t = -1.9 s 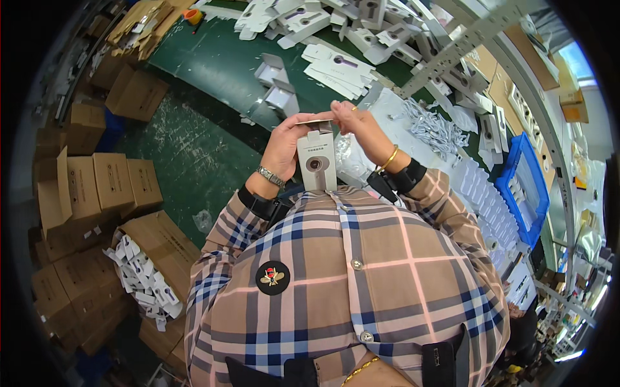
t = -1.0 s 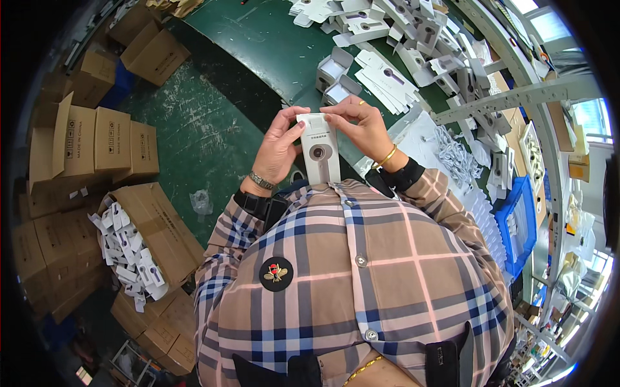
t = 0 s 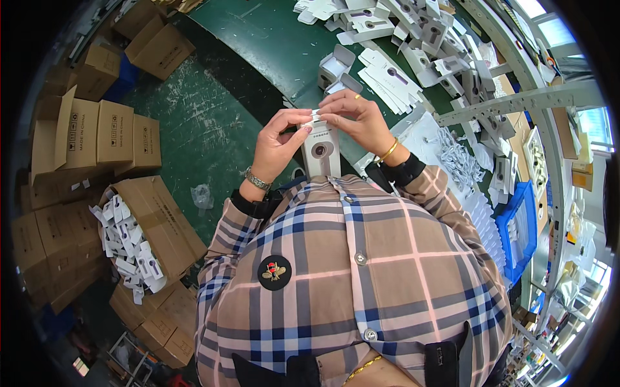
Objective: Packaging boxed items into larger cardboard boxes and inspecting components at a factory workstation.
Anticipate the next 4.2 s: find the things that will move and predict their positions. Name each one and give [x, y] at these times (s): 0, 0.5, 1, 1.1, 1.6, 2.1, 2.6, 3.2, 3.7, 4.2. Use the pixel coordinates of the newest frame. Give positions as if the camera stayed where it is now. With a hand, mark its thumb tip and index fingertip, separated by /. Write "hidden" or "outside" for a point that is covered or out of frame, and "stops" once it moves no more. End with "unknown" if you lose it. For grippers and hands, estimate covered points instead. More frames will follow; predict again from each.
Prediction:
white product box: [321, 148] [312, 147] [305, 147] [303, 147] [290, 150] [278, 151] [269, 155] [253, 85] [281, 57] [279, 51]
white product box: [344, 87] [344, 87] [344, 87] [344, 87] [344, 87] [344, 87] [344, 87] [344, 87] [341, 97] [306, 86]
left hand: [308, 130]/[312, 118] [304, 128]/[307, 116] [297, 129]/[298, 117] [296, 128]/[297, 116] [289, 133]/[287, 120] [275, 131]/[273, 122] [268, 137]/[264, 127] [251, 82]/[234, 72] [286, 65]/[269, 48] [312, 100]/[303, 75]
right hand: [328, 118]/[323, 110] [319, 120]/[318, 117] [315, 118]/[314, 122] [312, 119]/[311, 122] [294, 120]/[300, 116] [282, 124]/[279, 120] [274, 128]/[272, 119] [356, 92]/[367, 81] [353, 98]/[358, 90] [324, 62]/[320, 67]

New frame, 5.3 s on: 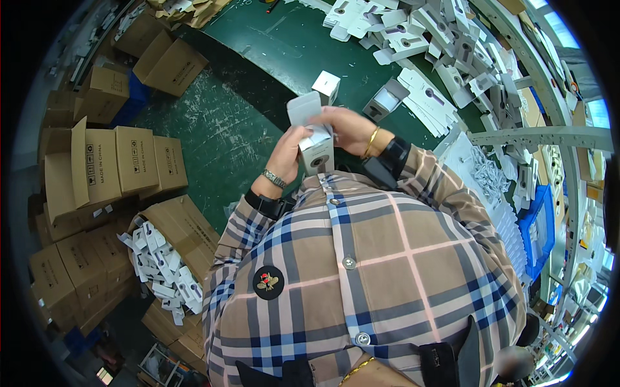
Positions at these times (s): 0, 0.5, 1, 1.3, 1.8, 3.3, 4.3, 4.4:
white product box: [316, 145] [315, 142] [322, 152] [329, 153] [334, 150] [356, 145] [339, 146] [339, 146]
left hand: [302, 125]/[310, 121] [303, 106]/[315, 107] [311, 119]/[319, 111] [311, 119]/[320, 111] [323, 108]/[340, 109] [338, 111]/[344, 108] [318, 111]/[324, 104] [320, 113]/[327, 106]
right hand: [315, 111]/[307, 115] [321, 100]/[318, 99] [324, 115]/[319, 110] [328, 113]/[321, 112] [342, 113]/[345, 107] [358, 125]/[361, 119] [337, 121]/[340, 119] [337, 120]/[340, 119]

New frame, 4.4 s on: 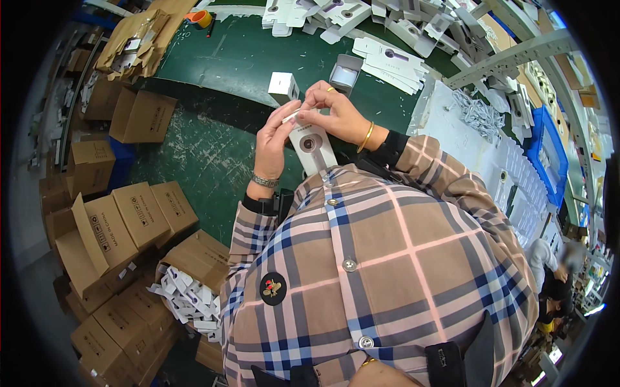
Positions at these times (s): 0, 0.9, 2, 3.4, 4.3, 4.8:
white product box: [311, 143] [311, 145] [270, 129] [259, 86] stops
white product box: [344, 75] [344, 75] [344, 75] [323, 92] [314, 148] [314, 146]
left hand: [285, 117]/[290, 106] [299, 125]/[299, 108] [264, 119]/[249, 105] [309, 109]/[294, 85] [297, 113]/[311, 107] [291, 107]/[306, 100]
right hand: [302, 118]/[305, 115] [305, 119]/[302, 114] [326, 97]/[328, 83] [341, 81]/[349, 90] [314, 111]/[309, 105] [311, 105]/[310, 102]

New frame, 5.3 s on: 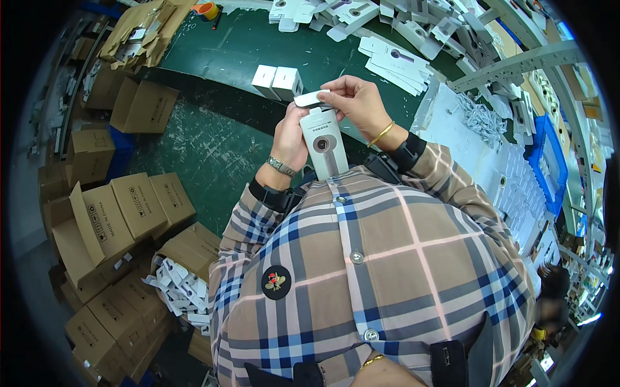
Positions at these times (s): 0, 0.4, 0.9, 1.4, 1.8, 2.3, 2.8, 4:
white product box: [324, 141] [324, 140] [326, 142] [322, 145] [318, 142] [308, 148] [287, 157] [236, 82]
left hand: [299, 104]/[315, 98] [295, 108]/[306, 98] [307, 117]/[310, 109] [307, 113]/[304, 106] [292, 106]/[297, 102] [295, 127]/[297, 105] [277, 135]/[276, 113] [240, 89]/[224, 69]
right hand: [321, 98]/[322, 95] [326, 104]/[326, 101] [325, 113]/[323, 107] [321, 124]/[317, 116] [316, 120]/[315, 113] [300, 118]/[306, 114] [283, 128]/[280, 124] [278, 92]/[285, 62]

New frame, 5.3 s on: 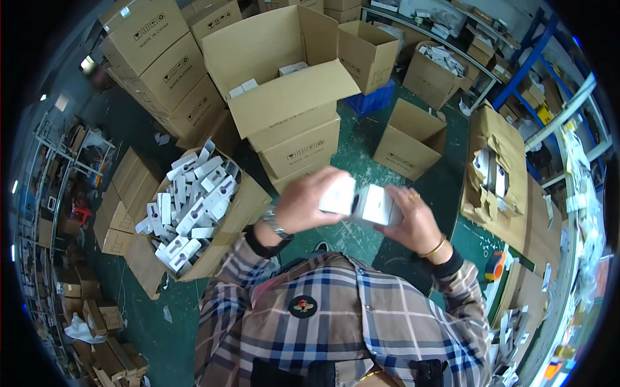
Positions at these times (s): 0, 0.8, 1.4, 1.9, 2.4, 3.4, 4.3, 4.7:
white product box: [389, 207] [291, 36] [320, 81] [324, 95] [318, 97] [316, 75] stops
white product box: [370, 204] [280, 31] [311, 74] [316, 87] [312, 89] [309, 65] stops
white product box: [338, 195] [254, 51] [243, 53] [239, 55] [237, 55] [269, 39] [297, 52] [303, 52]
left hand: [340, 215]/[346, 176] [259, 77]/[240, 56] [263, 84]/[248, 64] [261, 89]/[246, 70] [257, 89]/[243, 71] [250, 50]/[243, 38] [296, 53]/[286, 63] [306, 54]/[298, 63]
right hand: [383, 226]/[390, 187] [284, 32]/[295, 18] [309, 74]/[319, 68] [319, 93]/[330, 83] [314, 95]/[324, 89] [324, 89]/[317, 67] stops

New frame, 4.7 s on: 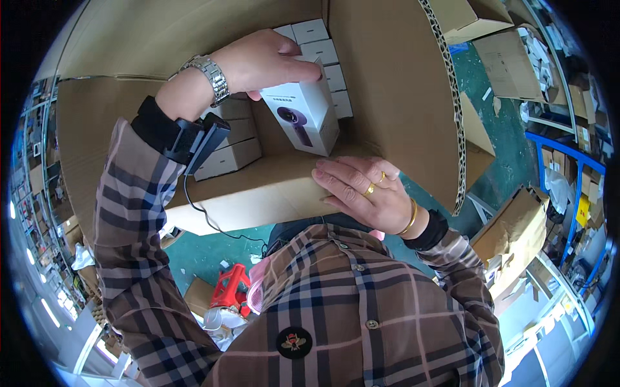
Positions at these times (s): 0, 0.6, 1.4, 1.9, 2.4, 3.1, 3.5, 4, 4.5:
white product box: [303, 106] [316, 107] [341, 132] [335, 132] [335, 132] [335, 132] [335, 132] hidden hidden
left hand: [317, 75]/[296, 73] [348, 72]/[313, 73] [323, 141]/[322, 131] [306, 122]/[305, 123] [278, 38]/[275, 44] [273, 35]/[270, 46] [263, 36]/[260, 45] [287, 169]/[318, 122] [350, 292]/[364, 285]
right hand: [333, 197]/[319, 173] [330, 194]/[315, 169] [334, 193]/[317, 173] [336, 191]/[318, 172] [332, 193]/[315, 171] [333, 201]/[314, 174] [327, 211]/[311, 178] [373, 184]/[378, 171] [330, 264]/[331, 261]

